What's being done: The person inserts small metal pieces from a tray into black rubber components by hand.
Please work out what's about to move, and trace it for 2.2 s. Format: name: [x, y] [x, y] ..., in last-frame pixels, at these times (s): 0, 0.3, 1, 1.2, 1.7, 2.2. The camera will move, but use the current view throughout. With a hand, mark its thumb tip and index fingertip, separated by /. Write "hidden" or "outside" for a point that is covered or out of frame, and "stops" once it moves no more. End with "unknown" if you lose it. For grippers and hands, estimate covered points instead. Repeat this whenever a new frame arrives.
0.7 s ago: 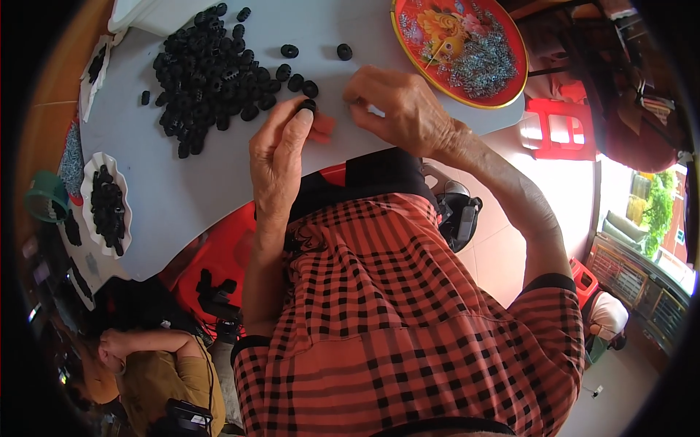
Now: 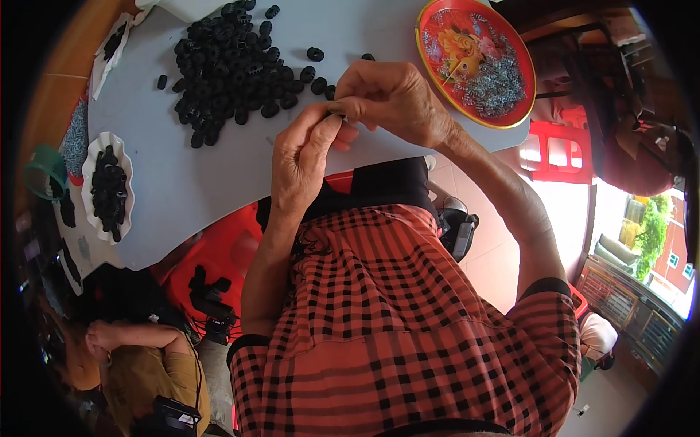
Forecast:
black rubber oval component: [335, 113] [311, 108] [310, 110] [312, 111] [311, 110] [298, 106]
small black insert piece: hidden hidden hidden [303, 55] [301, 56] [312, 87]
left hand: [336, 115]/[348, 110] [304, 111]/[327, 105] [303, 115]/[319, 108] [306, 117]/[321, 108] [305, 113]/[318, 103] [292, 109]/[309, 96]
right hand: [339, 109]/[345, 107] [311, 95]/[316, 92] [293, 63]/[278, 54] [314, 53]/[304, 43] [317, 52]/[310, 45] [327, 84]/[320, 78]

